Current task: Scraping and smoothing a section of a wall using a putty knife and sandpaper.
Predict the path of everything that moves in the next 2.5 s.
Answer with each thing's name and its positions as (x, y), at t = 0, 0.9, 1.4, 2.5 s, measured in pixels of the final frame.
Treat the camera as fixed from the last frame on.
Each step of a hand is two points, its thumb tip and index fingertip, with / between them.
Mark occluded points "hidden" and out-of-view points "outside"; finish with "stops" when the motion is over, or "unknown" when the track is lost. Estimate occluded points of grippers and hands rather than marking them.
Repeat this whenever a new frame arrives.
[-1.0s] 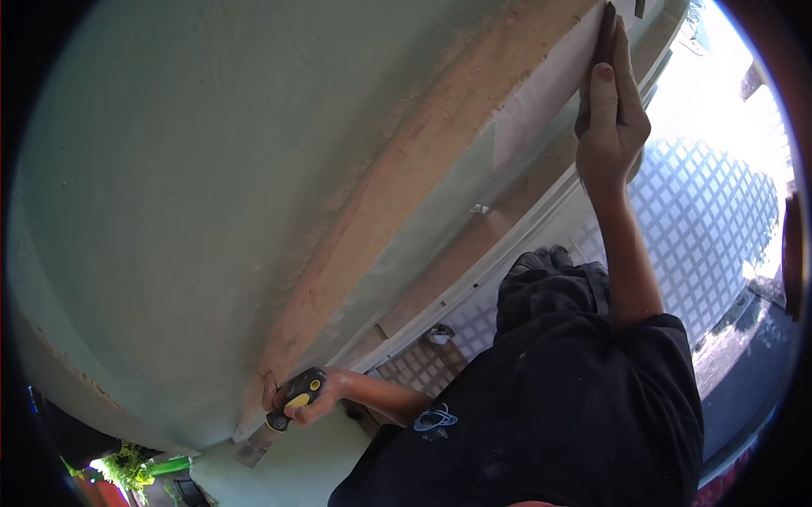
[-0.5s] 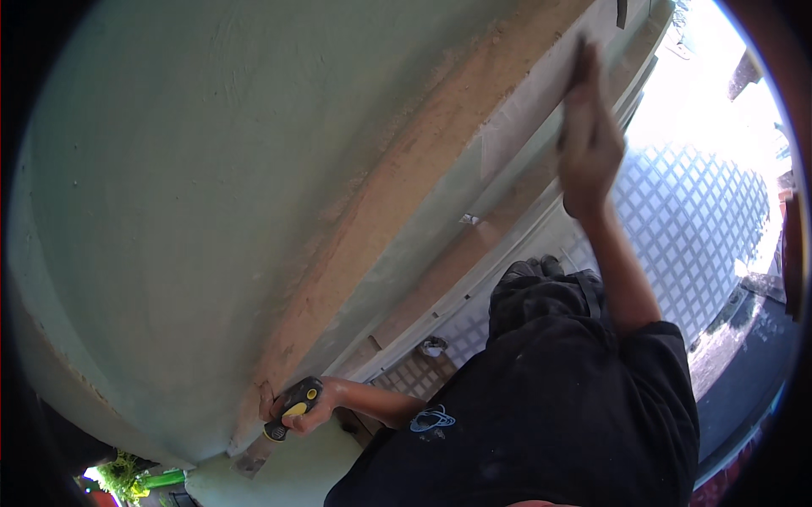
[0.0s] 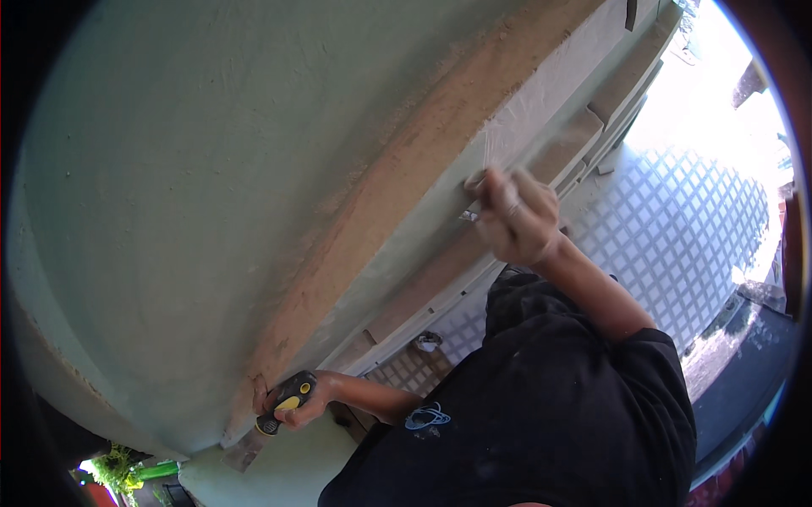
putty knife with black and yellow handle: (269, 420) (267, 412) (264, 417) (522, 256)
folded brown sandpaper: (481, 186) (472, 186) (532, 113) (573, 192)
left hand: (276, 412)/(280, 393) (271, 405)/(275, 384) (267, 409)/(269, 385) (530, 301)/(520, 289)
right hand: (515, 171)/(518, 134) (486, 209)/(479, 165) (528, 143)/(538, 95) (577, 229)/(608, 185)

